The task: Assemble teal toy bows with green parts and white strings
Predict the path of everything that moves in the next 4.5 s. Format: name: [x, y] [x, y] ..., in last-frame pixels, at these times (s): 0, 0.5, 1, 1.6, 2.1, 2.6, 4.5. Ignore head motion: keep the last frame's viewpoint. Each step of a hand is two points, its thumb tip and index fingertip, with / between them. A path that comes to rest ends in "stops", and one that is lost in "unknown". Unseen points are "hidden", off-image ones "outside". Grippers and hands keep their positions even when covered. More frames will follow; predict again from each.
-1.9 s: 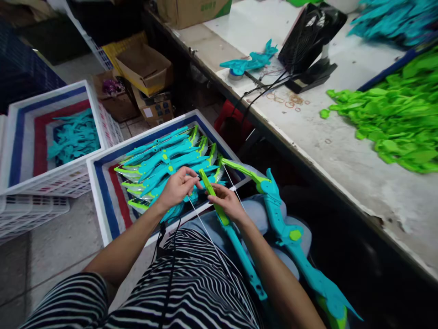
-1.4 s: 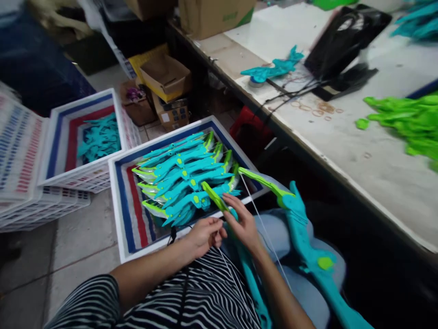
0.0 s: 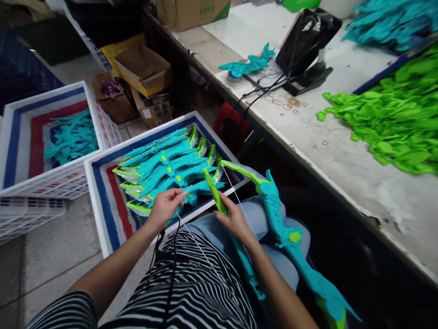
teal toy bow with green tips: [254, 281] [254, 282] [251, 277] [260, 272] [227, 173] [236, 182] [219, 199]
white bow string: [200, 249] [206, 238] [214, 235] [232, 231] [250, 251] [250, 245] [222, 254]
left hand: [192, 194]/[189, 198] [198, 177]/[199, 181] [214, 173]/[210, 169] [217, 174]/[212, 171] [228, 160]/[223, 165] [240, 164]/[227, 165] [224, 193]/[219, 187]
right hand: [216, 211]/[213, 190] [216, 211]/[214, 190] [216, 205]/[214, 188] [219, 165]/[219, 171] [222, 174]/[217, 176] [231, 167]/[225, 167] [212, 184]/[215, 185]

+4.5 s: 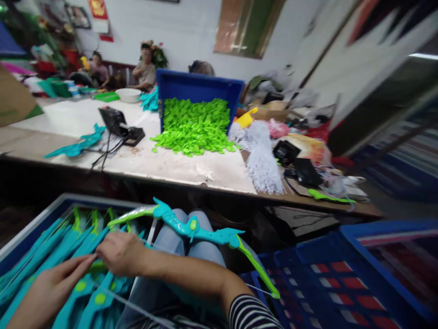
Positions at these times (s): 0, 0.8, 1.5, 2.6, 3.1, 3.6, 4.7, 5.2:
teal toy bow with green tips: [100, 268] [194, 291] [194, 291] [194, 291] [176, 297] [193, 291] [175, 231] [163, 209]
teal toy bow with green tips: [193, 226] [188, 228] [186, 210] [73, 183] outside hidden hidden hidden
white bow string: [140, 312] outside outside outside outside outside [173, 254] [161, 241]
left hand: [95, 260]/[93, 258] [166, 228]/[170, 208] [154, 199]/[146, 192] [91, 210]/[101, 214] outside unknown
right hand: [95, 258]/[102, 255] [211, 251]/[212, 235] [212, 202]/[228, 199] [118, 200]/[134, 186] [94, 279]/[93, 261] [188, 268]/[189, 257] [213, 234]/[230, 221] [205, 214]/[223, 206]

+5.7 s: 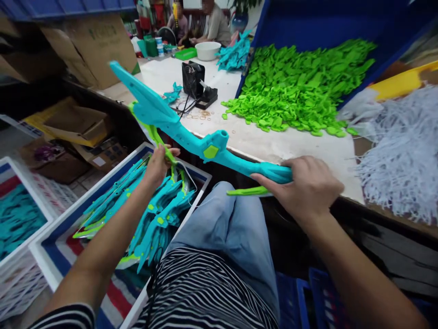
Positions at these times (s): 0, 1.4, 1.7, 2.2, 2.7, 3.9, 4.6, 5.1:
teal toy bow with green tips: [214, 149] [80, 281] [147, 205] [149, 206] [149, 202] [147, 195] stops
left hand: [164, 137]/[179, 142] [103, 264]/[86, 273] [141, 212]/[137, 206] [143, 202]/[137, 197] [144, 202]/[137, 196] [162, 223]/[155, 213] [141, 209]/[137, 204] [134, 186]/[127, 184]
right hand: [247, 174]/[270, 168] [177, 214]/[177, 209] [178, 204]/[175, 199] [168, 218]/[164, 213] [156, 202]/[153, 191] [176, 211]/[165, 204] [161, 196]/[157, 186] [160, 197]/[157, 188]

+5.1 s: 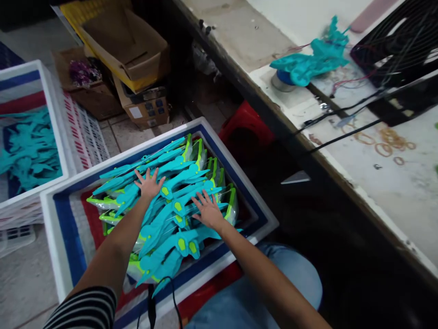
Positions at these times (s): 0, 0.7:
left hand: [164, 179]/[157, 169] [215, 215]/[209, 200]
right hand: [192, 216]/[192, 198] outside

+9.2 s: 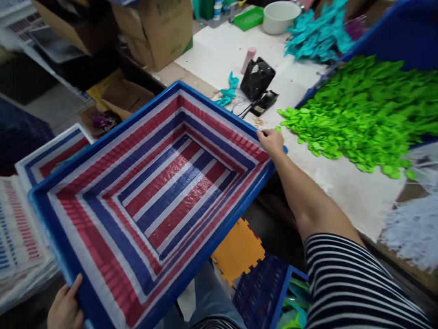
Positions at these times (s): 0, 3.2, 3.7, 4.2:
blue crate with striped liner: [168, 196] [168, 170] stops
left hand: [84, 273]/[80, 273] [187, 278]/[185, 277] [246, 325]/[237, 320] unknown
right hand: [257, 131]/[257, 136] outside outside outside

